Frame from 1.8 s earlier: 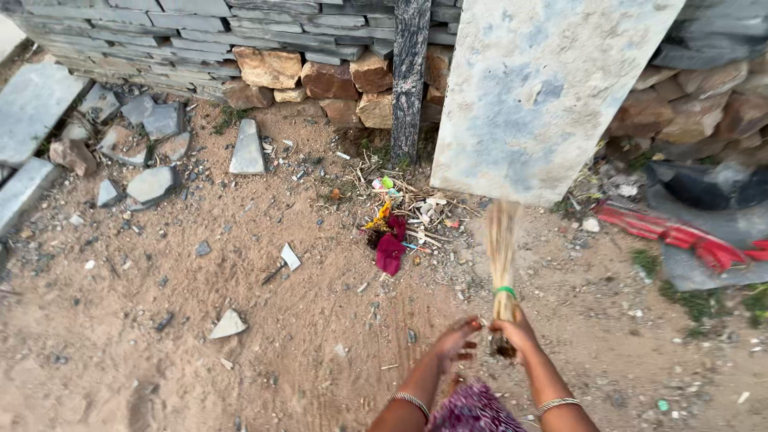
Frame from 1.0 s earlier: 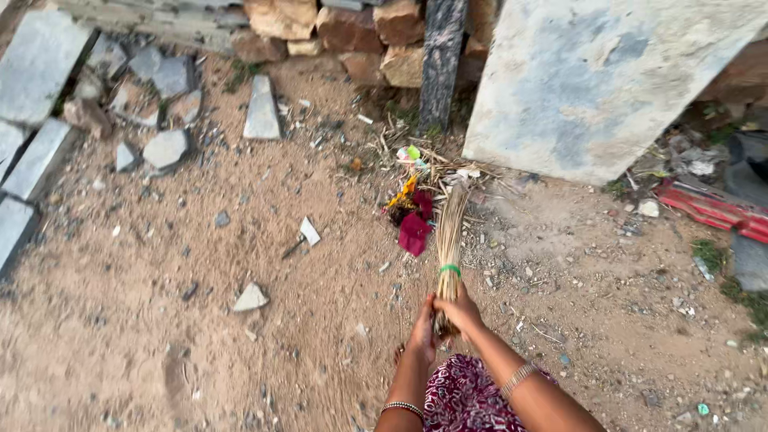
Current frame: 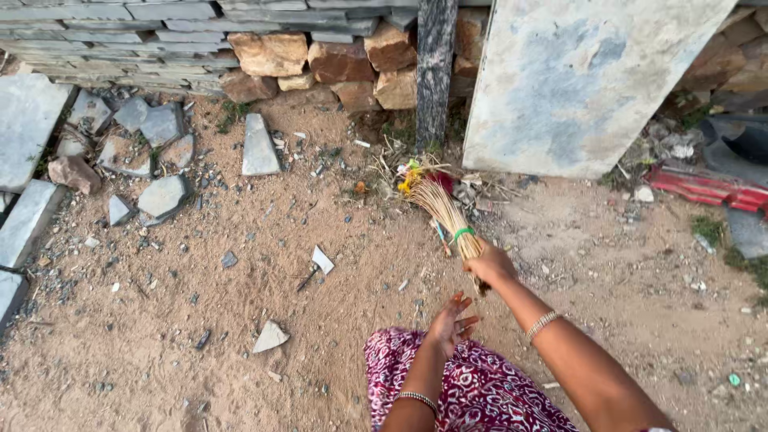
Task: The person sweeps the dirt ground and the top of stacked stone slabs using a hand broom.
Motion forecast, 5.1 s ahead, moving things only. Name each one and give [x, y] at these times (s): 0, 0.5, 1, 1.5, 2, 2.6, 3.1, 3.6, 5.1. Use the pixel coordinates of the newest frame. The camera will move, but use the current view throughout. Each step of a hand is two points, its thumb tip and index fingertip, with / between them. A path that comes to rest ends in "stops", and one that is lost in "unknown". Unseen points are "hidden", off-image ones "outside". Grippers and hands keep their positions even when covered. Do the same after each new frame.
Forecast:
straw hand broom with green band: [451, 220] [474, 190] [390, 274] [431, 237] [338, 293] [386, 211] [337, 237] [350, 198] [251, 240]
left hand: [455, 296]/[460, 290] [458, 283]/[464, 276] [412, 305]/[430, 300] [407, 306]/[408, 300] [367, 322]/[376, 316] [375, 275]/[377, 269] [365, 273]/[365, 270] [354, 263]/[355, 258] [280, 280]/[286, 275]
right hand: [469, 268]/[480, 236] [485, 243]/[496, 213] [423, 313]/[420, 291] [432, 277]/[438, 259] [370, 315]/[366, 295] [393, 254]/[401, 233] [365, 256]/[363, 239] [362, 239]/[369, 219] [275, 270]/[277, 249]

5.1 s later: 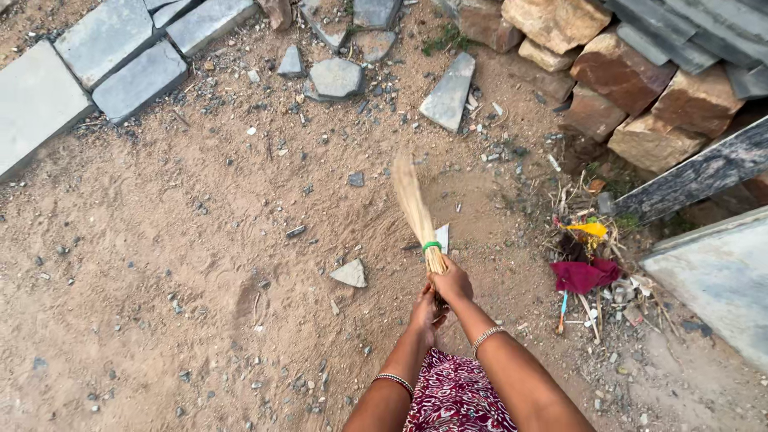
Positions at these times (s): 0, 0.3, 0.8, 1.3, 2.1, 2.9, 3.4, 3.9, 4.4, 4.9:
straw hand broom with green band: [422, 226] [483, 235] [490, 267] [596, 314] outside outside outside outside outside outside
left hand: [431, 292]/[435, 286] [441, 301]/[445, 293] [478, 318]/[482, 316] [538, 369]/[543, 365] outside outside outside outside outside outside
right hand: [430, 275]/[442, 253] [484, 275]/[498, 263] [491, 325]/[503, 309] [569, 386]/[595, 375] outside outside outside outside outside outside

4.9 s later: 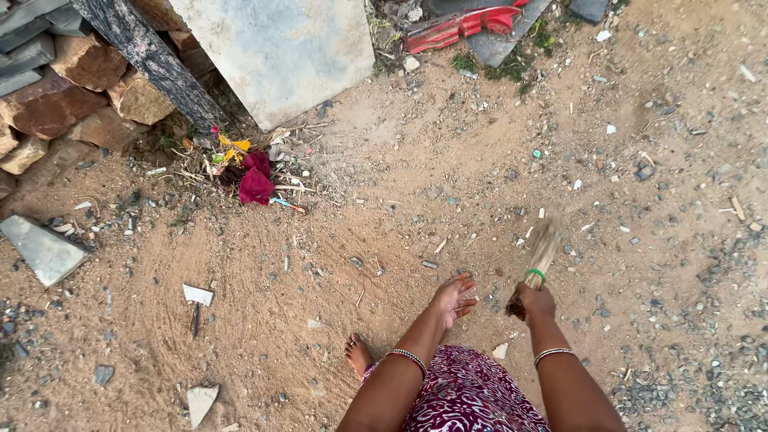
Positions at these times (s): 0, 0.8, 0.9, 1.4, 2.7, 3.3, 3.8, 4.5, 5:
straw hand broom with green band: [539, 266] [458, 208] [490, 210] [420, 218] [341, 198] [313, 216] [222, 250] [1, 163] outside
left hand: [461, 279]/[465, 274] [455, 263]/[453, 257] [459, 261]/[458, 255] [419, 254]/[418, 252] [369, 238]/[383, 236] [328, 234]/[341, 231] [248, 253]/[263, 248] [71, 204]/[86, 195] outside
right hand: [515, 283]/[527, 283] [468, 257]/[479, 242] [485, 250]/[499, 241] [428, 258]/[432, 246] [373, 236]/[374, 211] [330, 247]/[332, 225] [253, 253]/[252, 245] [90, 182]/[84, 166] outside

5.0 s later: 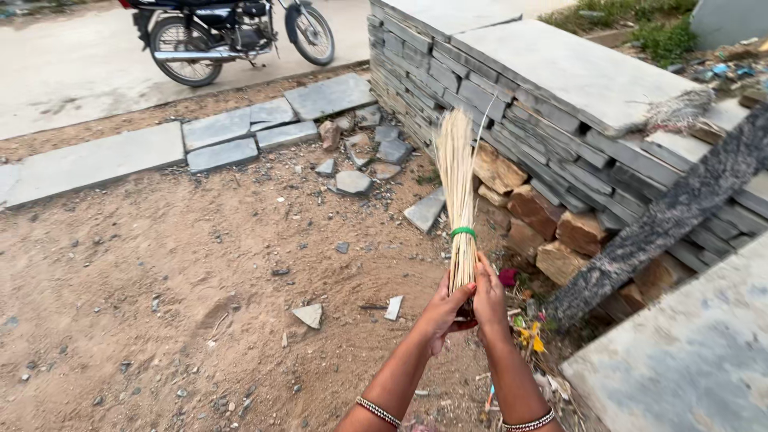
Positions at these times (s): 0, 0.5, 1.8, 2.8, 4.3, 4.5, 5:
straw hand broom with green band: [461, 212] [420, 153] [547, 97] [532, 77] [501, 47] [540, 54] [603, 70]
left hand: [471, 284]/[461, 266] [420, 214]/[415, 203] [511, 143]/[511, 137] [502, 113]/[502, 112] [493, 85]/[486, 80] [520, 84]/[517, 80] [555, 89]/[555, 78]
right hand: [482, 266]/[478, 254] [430, 203]/[434, 195] [512, 128]/[529, 129] [502, 100]/[518, 104] [491, 83]/[505, 82] [521, 83]/[536, 87] [564, 92]/[590, 101]

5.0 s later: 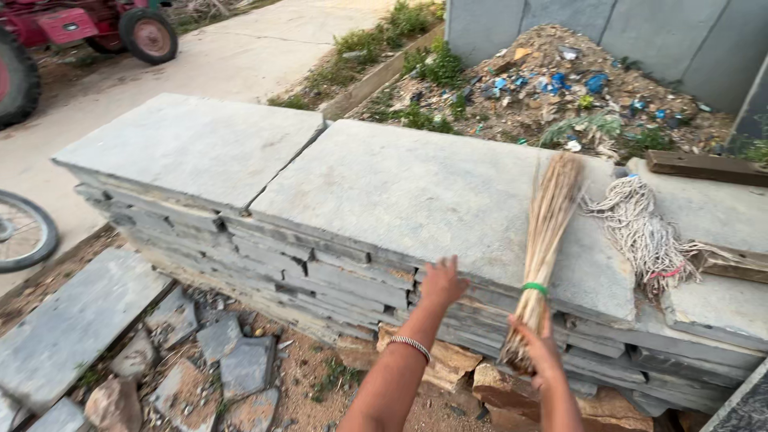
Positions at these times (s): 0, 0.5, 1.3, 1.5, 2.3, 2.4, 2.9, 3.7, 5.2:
straw hand broom with green band: [542, 258] [573, 243] [413, 188] [472, 210] [351, 250] [299, 262] [269, 254] [265, 252] [433, 237]
left hand: [469, 283]/[453, 256] [430, 272]/[415, 248] [420, 258]/[419, 258] [422, 264]/[421, 262] [343, 298]/[351, 297] [313, 300]/[319, 299] [275, 315]/[281, 301] [247, 324]/[254, 315] [384, 294]/[393, 286]
right hand: [513, 321]/[549, 308] [532, 307]/[571, 295] [439, 228]/[443, 217] [478, 260]/[482, 253] [348, 316]/[362, 301] [306, 329]/[321, 309] [282, 308]/[292, 302] [254, 312]/[274, 304] [417, 288]/[416, 294]

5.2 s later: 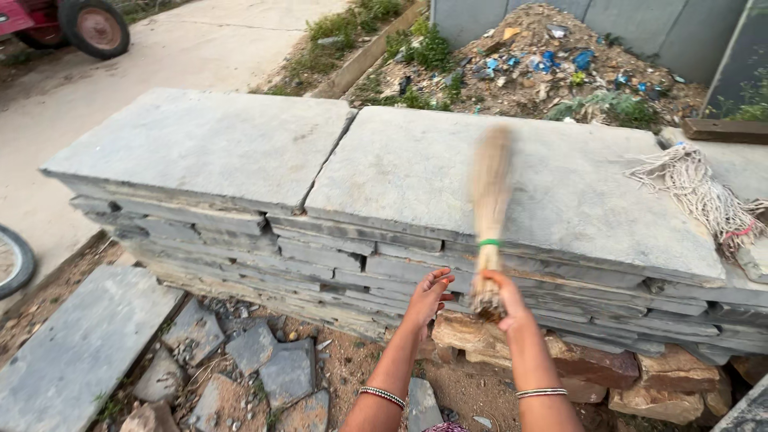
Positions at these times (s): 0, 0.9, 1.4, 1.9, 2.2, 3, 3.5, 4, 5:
straw hand broom with green band: [490, 218] [586, 180] [423, 170] [543, 181] [594, 205] [374, 230] [247, 236] [214, 226] [259, 185]
left hand: [444, 280]/[448, 271] [413, 226]/[398, 207] [418, 230]/[398, 210] [420, 231]/[400, 211] [421, 235]/[398, 211] [362, 266]/[379, 278] [260, 268]/[271, 273] [236, 263]/[245, 258] [229, 245]/[236, 244]
right hand: [482, 271]/[475, 276] [555, 224]/[558, 229] [447, 217]/[452, 205] [542, 234]/[550, 228] [566, 260]/[588, 251] [352, 302]/[386, 277] [245, 304]/[272, 275] [239, 281]/[252, 263] [238, 240]/[270, 224]

